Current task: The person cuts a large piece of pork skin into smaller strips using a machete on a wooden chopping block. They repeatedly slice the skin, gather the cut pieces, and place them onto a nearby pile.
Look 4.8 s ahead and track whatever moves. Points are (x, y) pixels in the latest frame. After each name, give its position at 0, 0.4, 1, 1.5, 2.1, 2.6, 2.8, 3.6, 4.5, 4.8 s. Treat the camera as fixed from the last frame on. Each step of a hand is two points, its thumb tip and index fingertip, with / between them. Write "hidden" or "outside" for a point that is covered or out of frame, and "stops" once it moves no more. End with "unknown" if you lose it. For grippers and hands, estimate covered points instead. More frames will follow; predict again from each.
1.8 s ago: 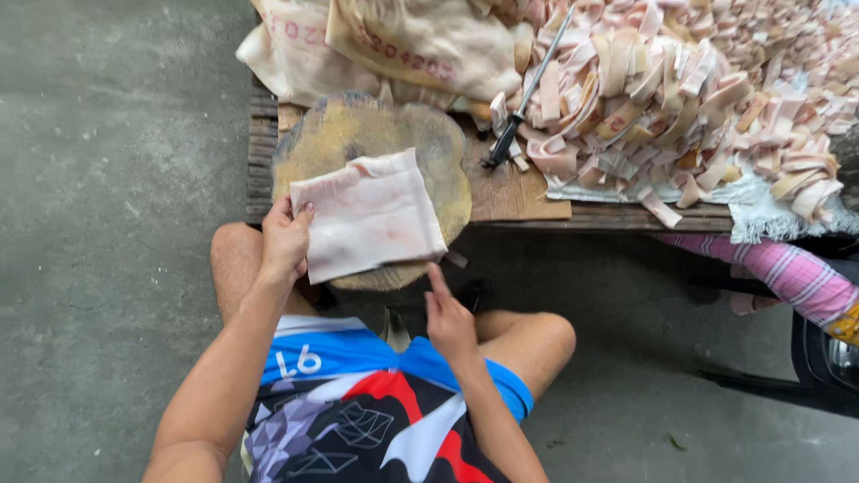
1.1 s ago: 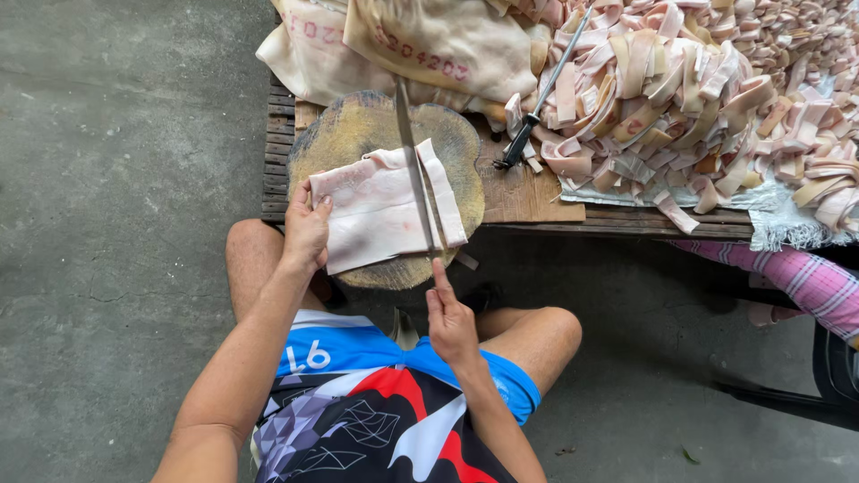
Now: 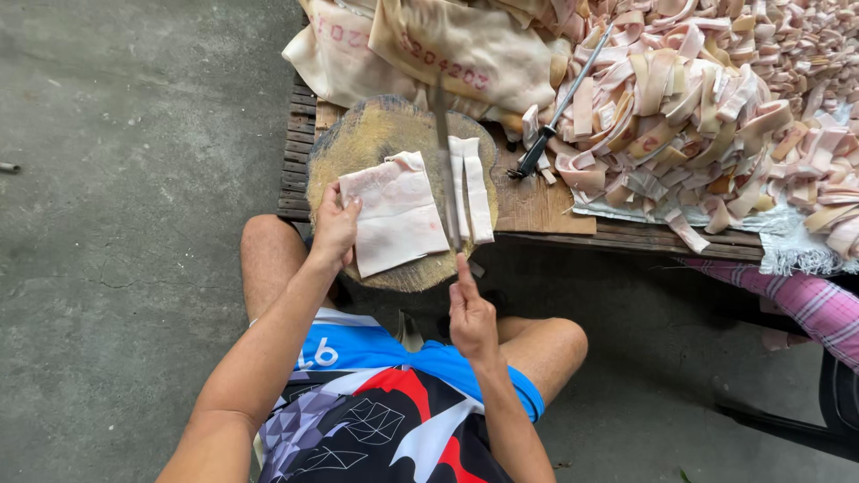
machete: (448, 174) (472, 143) (430, 212) (457, 180) (430, 195) (434, 176) (517, 149) (436, 177) (436, 160) (418, 155)
folded pale pork skin piece: (393, 215) (397, 213) (366, 213) (392, 211) (381, 209) (379, 214) (376, 209) (394, 219) (391, 204) (391, 204)
left hand: (359, 194)/(353, 177) (358, 188)/(353, 174) (340, 185)/(332, 168) (368, 202)/(357, 183) (345, 193)/(346, 186) (348, 191)/(347, 181) (339, 192)/(338, 184) (362, 200)/(360, 195) (331, 186)/(334, 182) (286, 196)/(285, 195)
right hand: (454, 288)/(463, 257) (481, 303)/(502, 263) (453, 311)/(460, 279) (462, 296)/(483, 255) (455, 299)/(462, 268) (449, 300)/(459, 264) (496, 351)/(524, 322) (453, 301)/(462, 263) (460, 306)/(470, 266) (432, 312)/(444, 287)

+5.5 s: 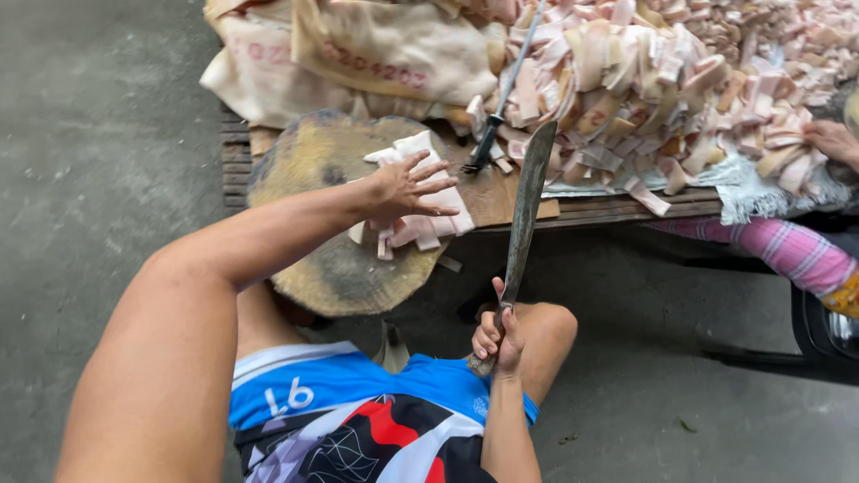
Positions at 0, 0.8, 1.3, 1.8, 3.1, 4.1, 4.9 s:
machete: (523, 228) (496, 234) (503, 238) (508, 230) (259, 230) (407, 155) (297, 270)
black-handled honing steel: (505, 98) (505, 98) (505, 98) (505, 98) (355, 181) (351, 197) (449, 194)
folded pale pork skin piece: (419, 201) (448, 195) (618, 153) hidden hidden hidden hidden
left hand: (393, 234)/(460, 215) (407, 216)/(427, 206) (558, 150)/(576, 140) (618, 82)/(615, 78) (333, 313)/(328, 309) (321, 320)/(317, 313) (367, 314)/(362, 298)
right hand: (512, 310)/(499, 279) (488, 295)/(479, 275) (495, 293)/(483, 276) (498, 294)/(485, 283) (439, 289)/(453, 290) (511, 270)/(518, 266) (468, 271)/(476, 272)

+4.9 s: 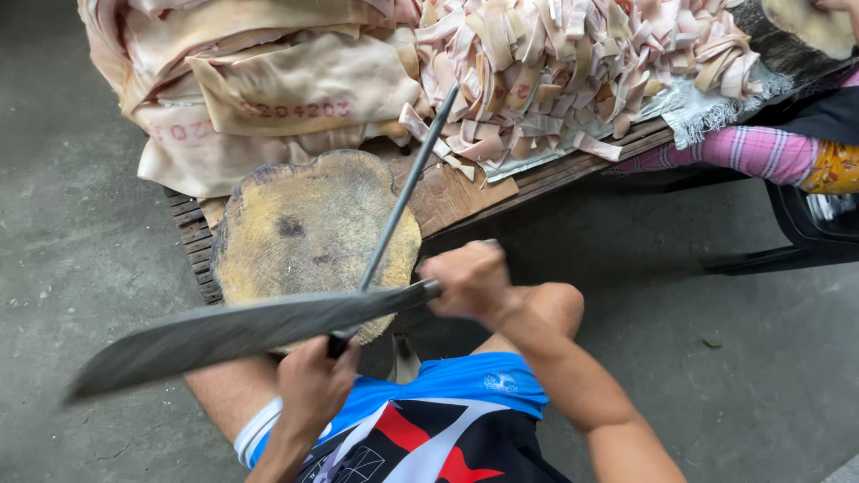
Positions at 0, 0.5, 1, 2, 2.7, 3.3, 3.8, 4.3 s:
machete: (275, 325) (294, 317) (456, 209) (447, 195) (459, 221) (469, 205) (420, 205) (543, 223)
black-handled honing steel: (396, 217) (453, 224) (642, 135) (691, 26) (691, 26) hidden hidden hidden
long stamped pork skin sheet: (302, 87) (302, 87) (302, 87) (325, 97) outside (316, 238) (315, 198) (442, 100)
left hand: (352, 344)/(344, 331) (387, 341)/(380, 330) (583, 220)/(574, 223) (373, 140)/(366, 94) outside (300, 318)/(282, 294) (298, 206)/(283, 179) (359, 70)/(373, 69)
right hand: (433, 282)/(441, 281) (457, 289)/(466, 289) (453, 263)/(458, 269) (456, 258)/(452, 262) (472, 279)/(460, 275) (472, 296)/(466, 268) (442, 279)/(432, 262) (533, 308)/(514, 278)

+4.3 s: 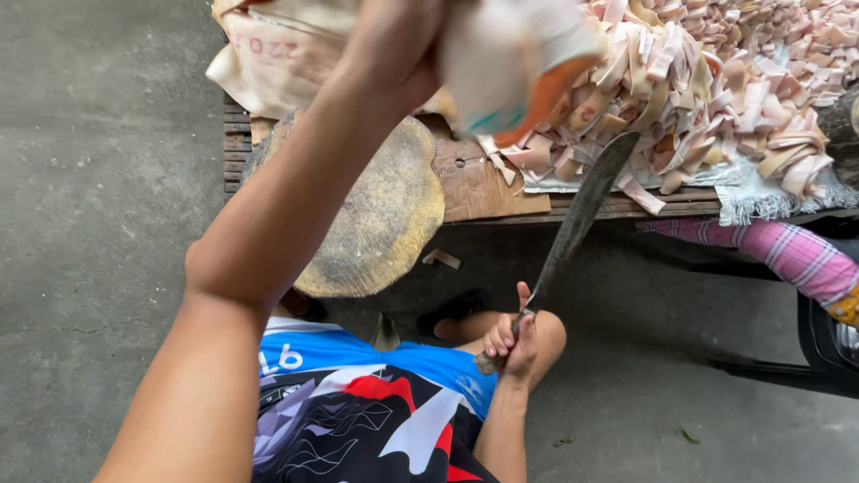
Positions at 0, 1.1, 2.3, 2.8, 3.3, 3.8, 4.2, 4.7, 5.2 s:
machete: (570, 235) (506, 130) (374, 173) (558, 132) (401, 159) (396, 127) (365, 185) (339, 176) (525, 118)
long stamped pork skin sheet: (510, 67) (367, 200) (360, 207) (335, 213) (333, 214) (338, 209) (336, 216) (329, 207) (337, 207)
wide pork skin offcut: hidden hidden hidden (431, 165) (431, 165) (361, 166) stops
left hand: outside/(451, 6) (277, 210)/(278, 191) (281, 220)/(277, 199) (278, 218)/(272, 196) (287, 214)/(283, 193) (288, 215)/(282, 190) (290, 217)/(284, 191) (278, 210)/(269, 196) (290, 204)/(285, 198)
right hand: (535, 317)/(523, 283) (446, 282)/(451, 266) (401, 287)/(406, 252) (440, 313)/(468, 289) (414, 275)/(424, 240) (413, 297)/(425, 255) (392, 279)/(396, 244) (372, 288)/(379, 252) (415, 314)/(441, 289)

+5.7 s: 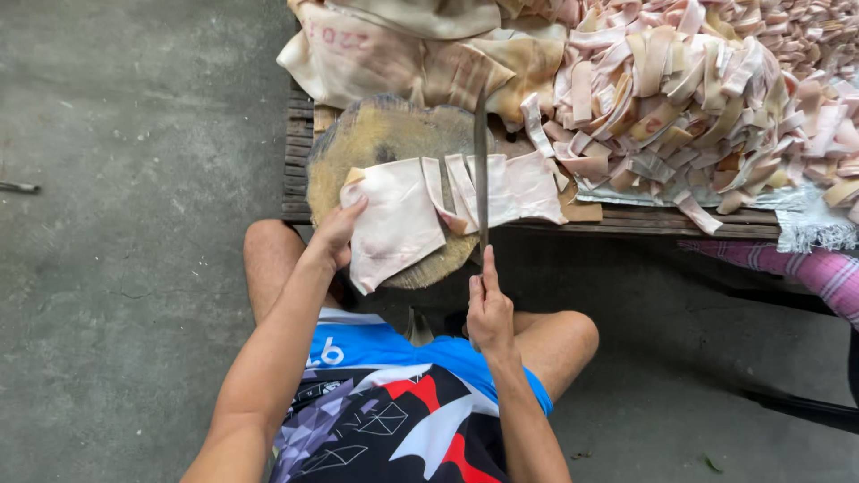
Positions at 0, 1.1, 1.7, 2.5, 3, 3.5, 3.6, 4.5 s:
machete: (482, 174) (424, 198) (427, 194) (448, 177) (419, 188) (427, 190) (458, 171) (531, 147)
long stamped pork skin sheet: (393, 219) (382, 220) (388, 214) (376, 215) (380, 209) (378, 212) (376, 205) (386, 200)
left hand: (363, 199)/(374, 196) (351, 202)/(354, 188) (361, 238)/(351, 222) (360, 237)/(357, 225) (360, 235)/(367, 229) (364, 237)/(372, 233) (370, 230)/(378, 226) (366, 234)/(365, 230)
right hand: (473, 280)/(490, 248) (449, 299)/(457, 266) (441, 302)/(452, 269) (458, 281)/(472, 248) (440, 294)/(452, 256) (441, 288)/(451, 257) (461, 283)/(475, 251) (469, 312)/(485, 285)

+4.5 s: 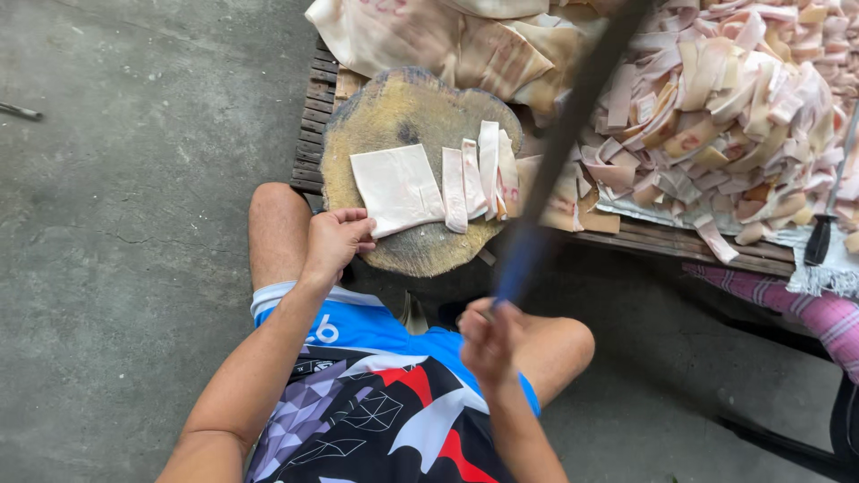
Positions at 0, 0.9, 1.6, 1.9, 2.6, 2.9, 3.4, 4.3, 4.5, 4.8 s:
machete: (557, 154) (414, 193) (404, 193) (421, 223) (470, 236) (613, 220) (645, 244) (515, 207) (520, 148) (499, 180)
long stamped pork skin sheet: (397, 189) (390, 200) (428, 192) (428, 192) (444, 205) (447, 206) (457, 214) (645, 179) outside hidden
wide pork skin offcut: (557, 196) (557, 196) (557, 196) (557, 196) (557, 196) (557, 196) (557, 196) (557, 196) (557, 196) (539, 197)
left hand: (373, 221)/(372, 217) (374, 227)/(374, 225) (358, 221)/(360, 216) (374, 217)/(372, 202) (387, 237)/(400, 231) (489, 224)/(519, 197) (421, 242)/(500, 210) (697, 185)/(675, 182) outside (596, 246)/(602, 234)
right hand: (470, 315)/(491, 290) (429, 298)/(441, 262) (415, 307)/(429, 268) (453, 299)/(450, 271) (449, 341)/(446, 338) (533, 327)/(532, 312) (551, 330)/(550, 317) (487, 303)/(483, 296) (487, 294)/(483, 287) (477, 301)/(474, 294)

